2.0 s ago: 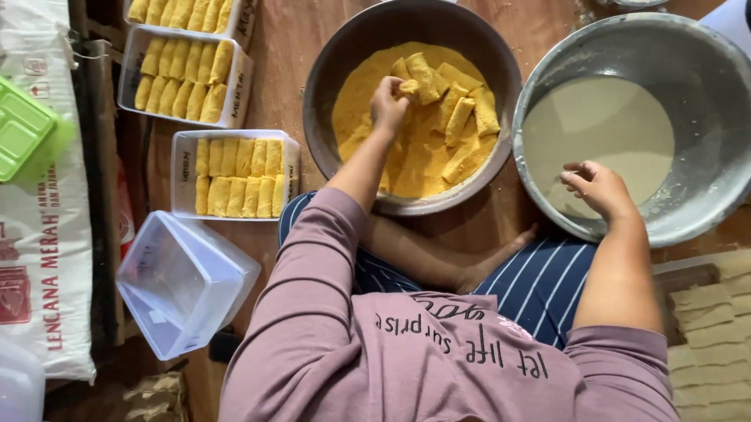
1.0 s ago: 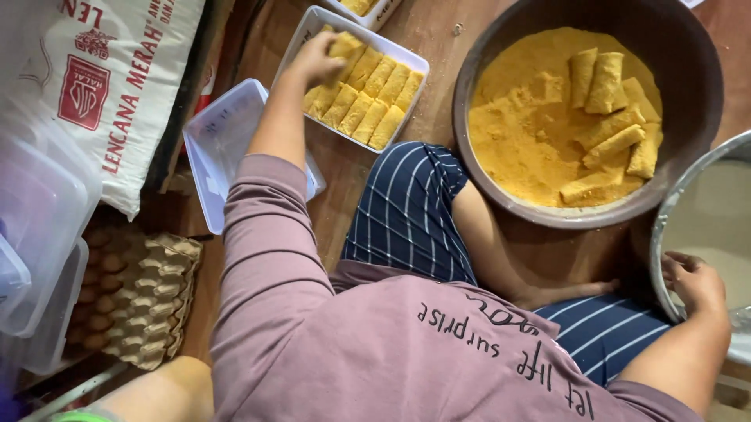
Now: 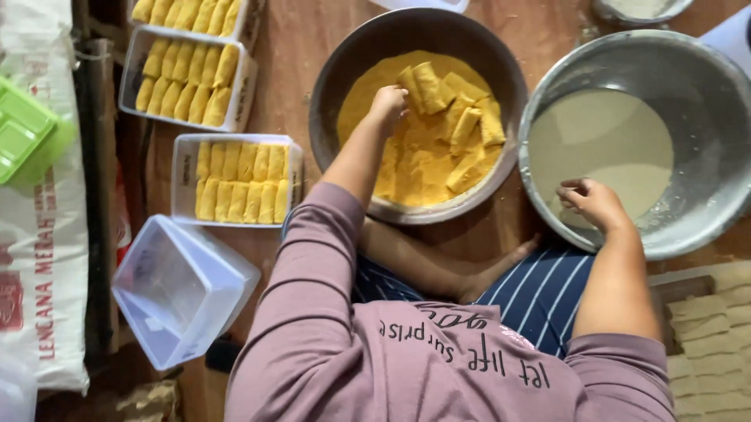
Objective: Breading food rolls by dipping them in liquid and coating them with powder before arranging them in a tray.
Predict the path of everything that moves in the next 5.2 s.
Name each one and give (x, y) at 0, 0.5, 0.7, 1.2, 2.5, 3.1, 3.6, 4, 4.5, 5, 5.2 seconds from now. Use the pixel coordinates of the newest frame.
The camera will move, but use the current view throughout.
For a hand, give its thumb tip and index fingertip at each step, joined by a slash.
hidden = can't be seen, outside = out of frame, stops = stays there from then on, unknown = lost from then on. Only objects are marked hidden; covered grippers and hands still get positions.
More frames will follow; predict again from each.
yellow breaded roll: (411, 86) (420, 93) (355, 99) (193, 191) (194, 200) stops
yellow breaded roll: (428, 87) (428, 87) (428, 87) (428, 87) (414, 100) (272, 149) (280, 152) (281, 164) stops
yellow breaded roll: hidden hidden hidden (433, 92) (433, 92) (433, 92) (433, 92) (438, 97) (404, 108) (259, 146) (261, 146)
left hand: (400, 92)/(408, 90) (414, 102)/(409, 80) (347, 106)/(329, 80) (187, 198)/(172, 179) (416, 109)/(413, 98) (267, 157)/(270, 139) (281, 163)/(277, 159) (418, 105)/(436, 88) (403, 116)/(400, 94) (258, 151)/(248, 140) (258, 152)/(245, 146)
right hand: (563, 193)/(564, 189) (560, 195)/(559, 191) (559, 196)/(556, 192) (557, 203)/(557, 199) (564, 200)/(566, 195) (555, 195)/(556, 192) (558, 195)/(559, 192) (563, 196)/(565, 191) (563, 198)/(564, 194) (549, 192)/(546, 191) (543, 195)/(544, 194)

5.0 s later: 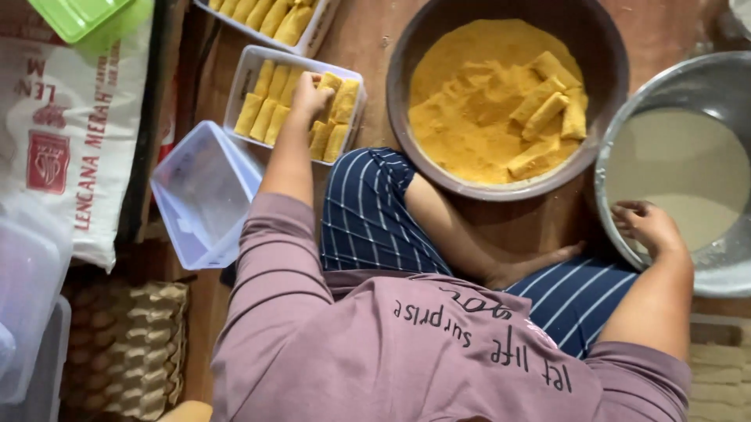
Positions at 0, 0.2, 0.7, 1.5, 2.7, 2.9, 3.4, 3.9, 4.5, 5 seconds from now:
yellow breaded roll: (327, 89) (326, 90) (333, 109) stops
yellow breaded roll: (546, 115) (546, 115) (546, 115) (495, 101) (330, 103) (318, 105) stops
yellow breaded roll: (556, 70) (556, 70) (556, 70) (556, 70) (556, 70) (556, 70) (560, 98) (349, 66) (301, 89) (304, 99)
yellow breaded roll: (574, 116) (574, 116) (574, 116) (574, 116) (574, 116) (574, 116) (574, 116) (574, 116) (574, 116) (587, 130)
left hand: (330, 94)/(323, 80) (327, 95)/(315, 85) (407, 73)/(410, 58) (498, 110)/(502, 94) (347, 92)/(323, 84) (506, 68)/(512, 53) (566, 101)/(576, 88) (349, 85)/(347, 62) (304, 97)/(291, 92) (590, 130)/(616, 127)
right hand: (622, 211)/(617, 210) (615, 213)/(614, 212) (629, 217)/(626, 213) (626, 216)/(621, 212) (636, 219)/(636, 215) (641, 225)/(644, 221) (649, 227)/(649, 221) (622, 222)/(619, 219) (616, 220)/(619, 217) (647, 219)/(647, 215)

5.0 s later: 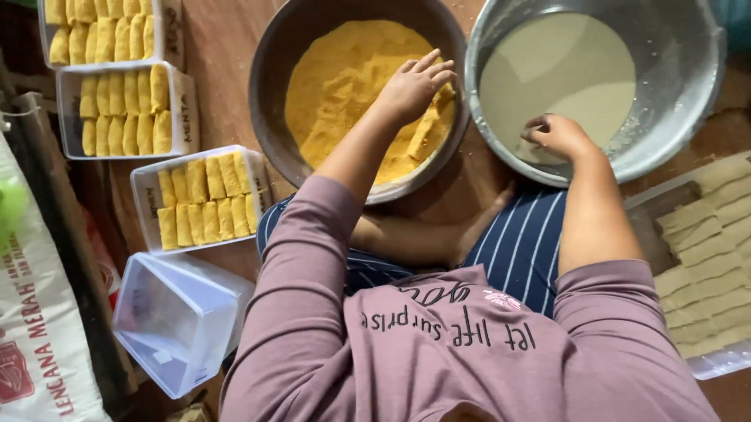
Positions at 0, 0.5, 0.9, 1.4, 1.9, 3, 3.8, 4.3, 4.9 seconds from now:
yellow breaded roll: (444, 84) (384, 94) (196, 148) (189, 173) (195, 184) stops
yellow breaded roll: (394, 110) (394, 110) (394, 110) (394, 110) (394, 110) (265, 115) (169, 177) (179, 186) (179, 186)
left hand: (427, 91)/(446, 77) (385, 107)/(376, 88) (183, 164)/(173, 150) (178, 181)/(162, 177) (206, 138)/(191, 126) (253, 140)/(242, 119) (160, 175)/(154, 175) (373, 127)/(382, 118) (412, 137)/(416, 127)
right hand: (526, 137)/(528, 131) (522, 143)/(523, 139) (522, 145)/(524, 143) (521, 146)/(526, 142) (524, 143)/(528, 138) (522, 149)/(522, 149) (520, 146)/(526, 143) (536, 141)/(540, 136) (535, 140)/(538, 133)

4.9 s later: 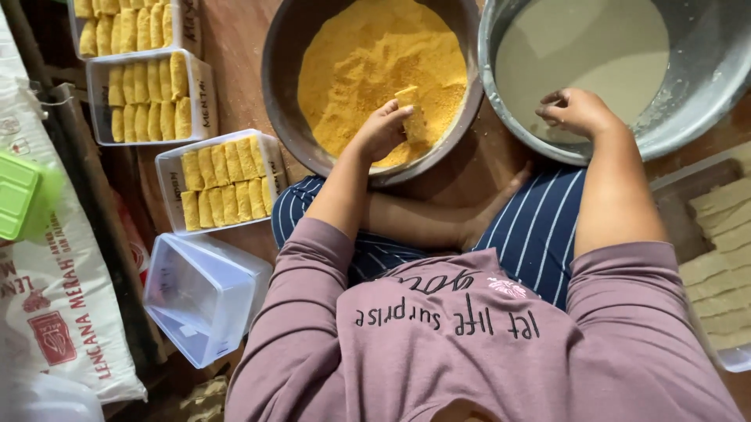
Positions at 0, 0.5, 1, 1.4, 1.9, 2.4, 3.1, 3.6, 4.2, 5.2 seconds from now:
yellow breaded roll: (411, 114) (324, 94) (156, 168) (162, 169) (149, 166) hidden hidden hidden (167, 165) (167, 165)
food roll: hidden hidden hidden hidden hidden hidden outside outside (616, 75) (504, 83)
left hand: (409, 114)/(415, 103) (317, 108)/(296, 90) (151, 178)/(126, 174) (150, 179)/(131, 175) (121, 174)/(136, 174) (339, 149)/(333, 132) (474, 181)/(477, 156) (456, 170)/(460, 147) (425, 118)/(422, 96) (392, 130)/(372, 127)
right hand: (542, 115)/(547, 107) (532, 124)/(532, 120) (546, 132)/(549, 129) (548, 133)/(555, 129) (556, 131)/(561, 129) (603, 85)/(616, 70) outside outside (629, 74)/(637, 67) (541, 43)/(511, 63)

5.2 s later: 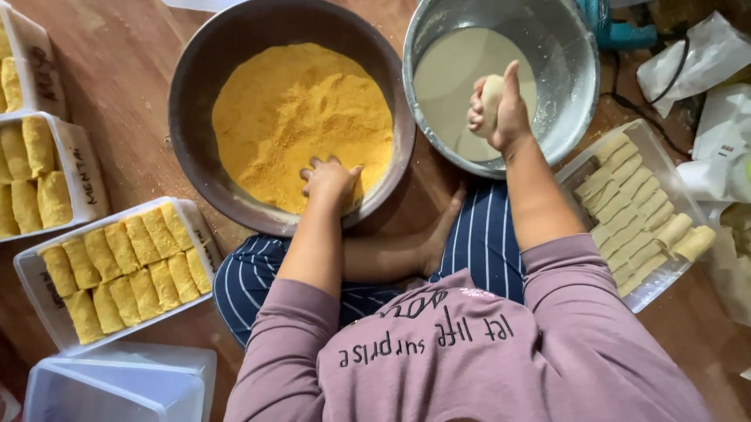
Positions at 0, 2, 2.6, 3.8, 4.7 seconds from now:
food roll: (489, 105) hidden (334, 164) (321, 100) (321, 100)
food roll: hidden (658, 202) (481, 102) (372, 149) (331, 152)
left hand: (359, 166)/(333, 167) (337, 169)/(327, 160) (340, 181)/(328, 167) (335, 167)/(327, 170) (306, 133)/(314, 125)
right hand: (512, 68)/(481, 88) (664, 183)/(650, 179) (482, 108)/(488, 101) (375, 161)/(362, 142) (477, 115)/(476, 116)

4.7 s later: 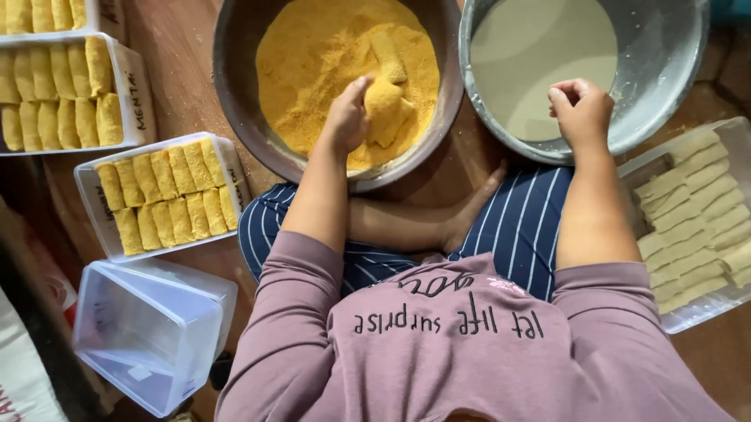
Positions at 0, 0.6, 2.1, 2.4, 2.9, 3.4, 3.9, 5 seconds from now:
food roll: (388, 56) (388, 56) (388, 56) (388, 56) (388, 56) (388, 56) (388, 56) (370, 67)
food roll: (383, 108) (389, 125) (302, 107) (354, 111) (173, 164) (208, 190) (209, 196) (233, 204)
left hand: (361, 82)/(371, 76) (368, 111)/(359, 124) (324, 123)/(310, 111) (345, 115)/(349, 121) (208, 186)/(204, 174) (227, 190)/(217, 188) (220, 184)/(206, 193) (379, 74)/(373, 56)
right hand: (556, 92)/(554, 92) (553, 90)/(552, 91) (535, 94)/(532, 92) (522, 101)/(521, 99) (514, 102)/(512, 100) (513, 99)/(513, 98) (515, 99)/(514, 97) (530, 96)/(528, 96)

